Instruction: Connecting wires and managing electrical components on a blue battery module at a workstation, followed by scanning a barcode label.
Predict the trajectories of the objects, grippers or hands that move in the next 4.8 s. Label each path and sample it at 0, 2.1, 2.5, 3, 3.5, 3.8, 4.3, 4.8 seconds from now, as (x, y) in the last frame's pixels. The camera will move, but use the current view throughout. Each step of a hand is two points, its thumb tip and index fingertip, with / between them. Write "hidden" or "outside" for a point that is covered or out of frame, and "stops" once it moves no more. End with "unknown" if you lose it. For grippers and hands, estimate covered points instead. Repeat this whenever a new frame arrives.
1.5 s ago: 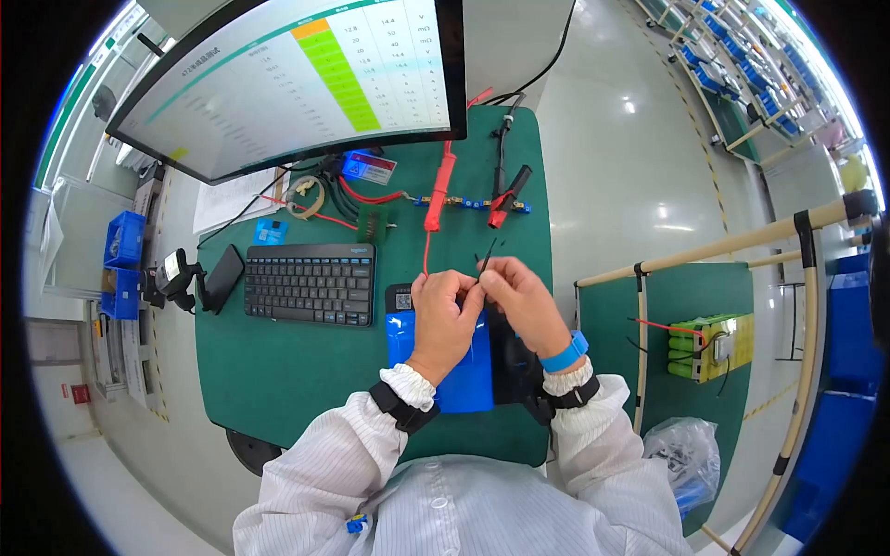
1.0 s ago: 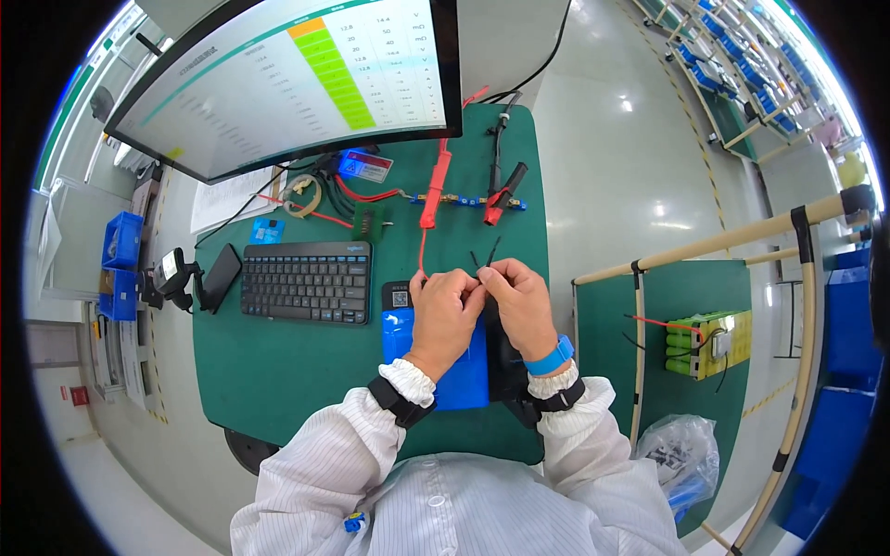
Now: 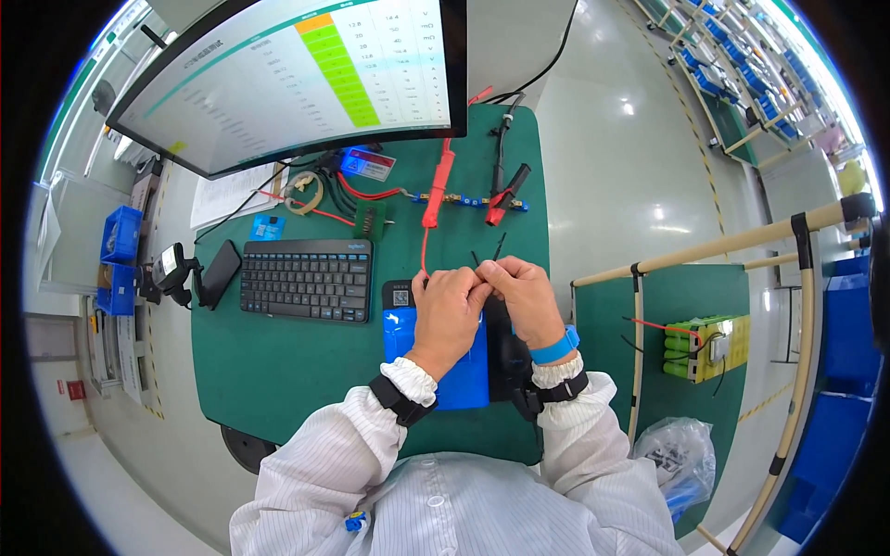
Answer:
thin black battery wire: (494, 260) (503, 294) (502, 295) (505, 295) (509, 281) (506, 297) stops
left hand: (488, 283)/(476, 290) (495, 300)/(487, 301) (499, 305)/(491, 304) (497, 304)/(488, 304) (493, 304)/(482, 305) (496, 306)/(487, 304) stops
right hand: (486, 262)/(479, 273) (521, 286)/(517, 289) (518, 291)/(515, 293) (523, 289)/(519, 290) (557, 275)/(542, 261) (518, 297)/(515, 294) (519, 301)/(524, 306) (523, 300)/(528, 305)

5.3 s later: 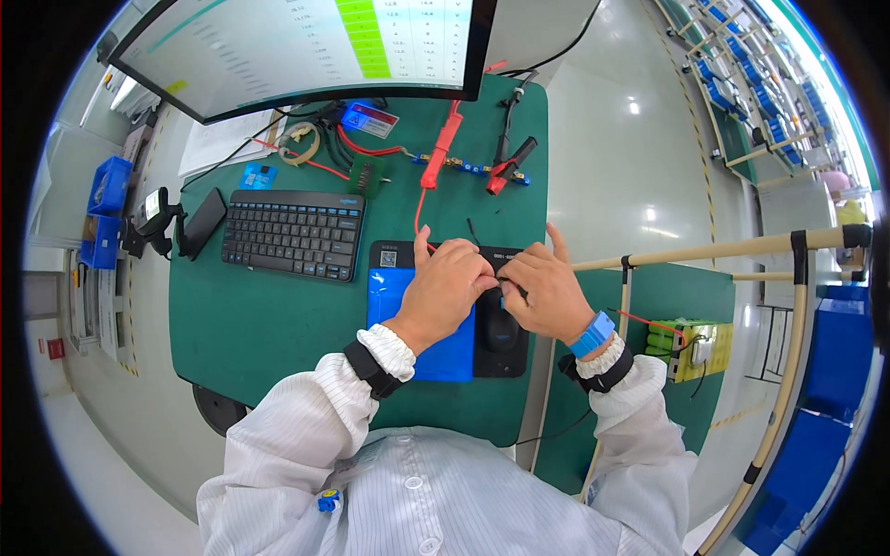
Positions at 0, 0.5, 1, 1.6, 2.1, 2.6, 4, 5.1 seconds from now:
thin black battery wire: (498, 279) (496, 278) (496, 270) (498, 276) (498, 284) (500, 282) (507, 309) (474, 236)
left hand: (489, 285)/(482, 277) (487, 283)/(481, 276) (480, 276)/(472, 275) (485, 280)/(482, 271) (487, 284)/(482, 281) (487, 282)/(482, 278) (493, 290)/(484, 293) (475, 244)/(469, 259)
right hand: (511, 282)/(512, 284) (510, 278)/(510, 283) (546, 269)/(541, 253) (509, 278)/(510, 269) (508, 289)/(517, 289) (513, 288)/(517, 284) (526, 315)/(532, 338) (481, 226)/(465, 229)

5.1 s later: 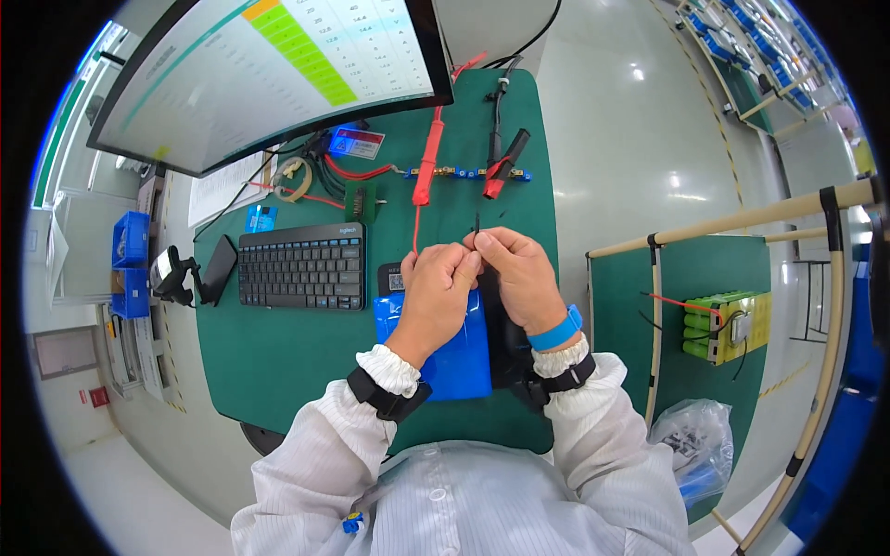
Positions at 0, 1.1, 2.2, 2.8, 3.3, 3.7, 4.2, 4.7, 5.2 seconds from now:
thin black battery wire: (476, 247) (476, 240) (475, 247) (486, 226) (490, 230) (478, 239) (417, 286) (413, 292) (425, 286)
left hand: (477, 257)/(474, 272) (474, 263)/(471, 274) (474, 260)/(471, 264) (486, 253)/(479, 257) (488, 257)/(480, 258) (481, 256)/(471, 257) (411, 303)/(409, 281) (408, 305)/(410, 300) (412, 301)/(402, 303)
right hand: (480, 237)/(465, 241) (507, 212)/(488, 211) (478, 237)/(468, 246) (491, 229)/(481, 233) (496, 223)/(485, 229) (485, 217)/(475, 226) (426, 289)/(425, 286) (428, 298)/(425, 291) (443, 285)/(444, 282)

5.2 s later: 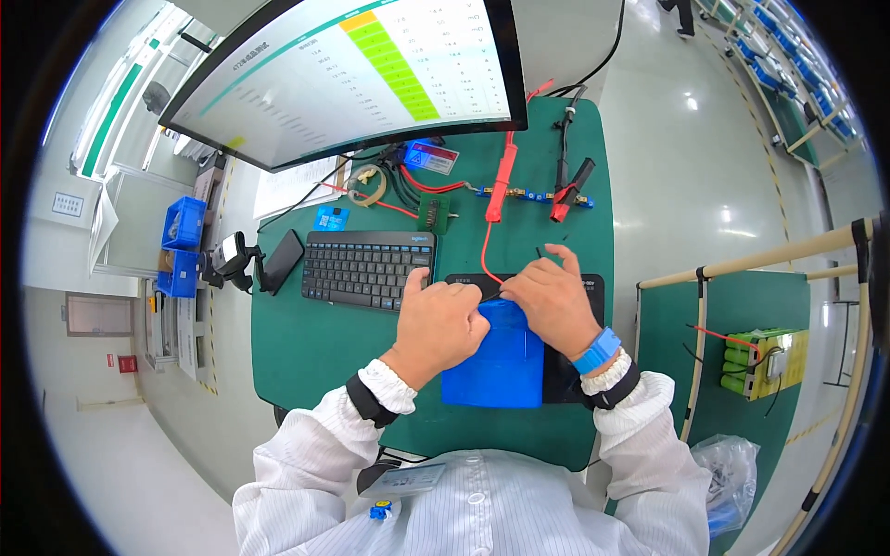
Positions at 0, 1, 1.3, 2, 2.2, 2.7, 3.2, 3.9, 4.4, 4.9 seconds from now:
thin black battery wire: (491, 296) (487, 306) stops
left hand: (477, 309)/(468, 310) (483, 315)/(477, 320) (491, 308)/(490, 313) (482, 311)/(485, 312) (479, 313)/(483, 313) (480, 324)/(479, 325) (481, 311)/(482, 319) (468, 308)/(475, 306) (488, 310)/(487, 314) (480, 313)/(482, 318)
right hand: (507, 297)/(509, 294) (503, 305)/(502, 300) (502, 308)/(504, 302) (503, 308)/(504, 305) (502, 309)/(505, 307) (498, 322)/(501, 317) (503, 313)/(507, 309) (517, 307)/(516, 302) (502, 313)/(513, 307) (502, 310)/(516, 308)

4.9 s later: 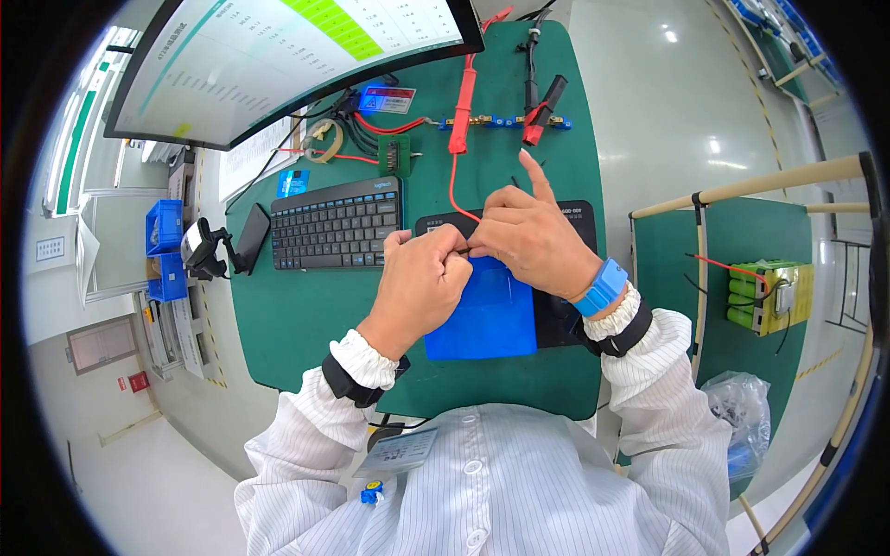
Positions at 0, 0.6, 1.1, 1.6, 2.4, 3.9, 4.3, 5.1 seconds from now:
thin black battery wire: (466, 250) (463, 253) (464, 239) (470, 241) (468, 239) (461, 260) (465, 249) (423, 242)
left hand: (454, 256)/(458, 262) (461, 262)/(464, 254) (437, 249)/(432, 255) (463, 246)/(457, 244) (457, 244)/(455, 238) (449, 265)/(453, 265) (453, 254)/(456, 258) (424, 256)/(427, 256)
right hand: (479, 249)/(494, 246) (478, 251)/(481, 241) (489, 237)/(497, 233) (480, 247)/(484, 241) (481, 242)/(485, 236) (473, 260)/(479, 255) (477, 251)/(484, 248) (455, 253)/(463, 250)

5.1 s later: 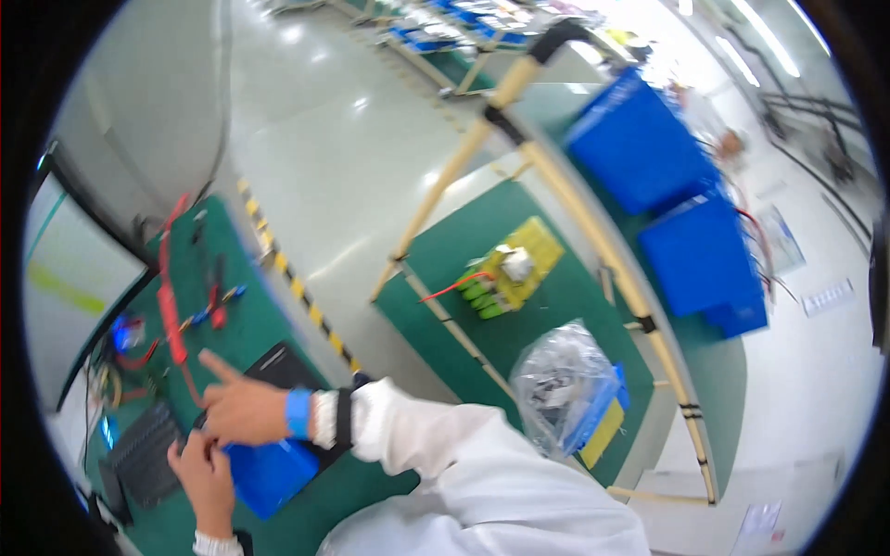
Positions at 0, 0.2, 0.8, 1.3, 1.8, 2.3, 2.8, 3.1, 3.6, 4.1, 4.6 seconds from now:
thin black battery wire: (206, 436) (213, 427) (211, 429) (211, 425) (214, 432) (226, 431) (230, 442) (231, 427) stops
left hand: (214, 446)/(216, 445) (213, 432)/(221, 439) (208, 424)/(218, 432) (208, 437)/(201, 426) (211, 446)/(212, 448) (228, 448)/(231, 458) (231, 461)/(233, 475) (213, 467)/(216, 478) (227, 456)/(224, 461) (228, 441)/(219, 442) (218, 443)/(221, 456)
right hand: (228, 433)/(232, 428) (228, 428)/(233, 427) (224, 423)/(231, 426) (223, 423)/(231, 419) (224, 426)/(224, 423) (237, 417)/(234, 416) (235, 427)/(232, 426) (241, 409)/(239, 408) (236, 421)/(234, 419) stops

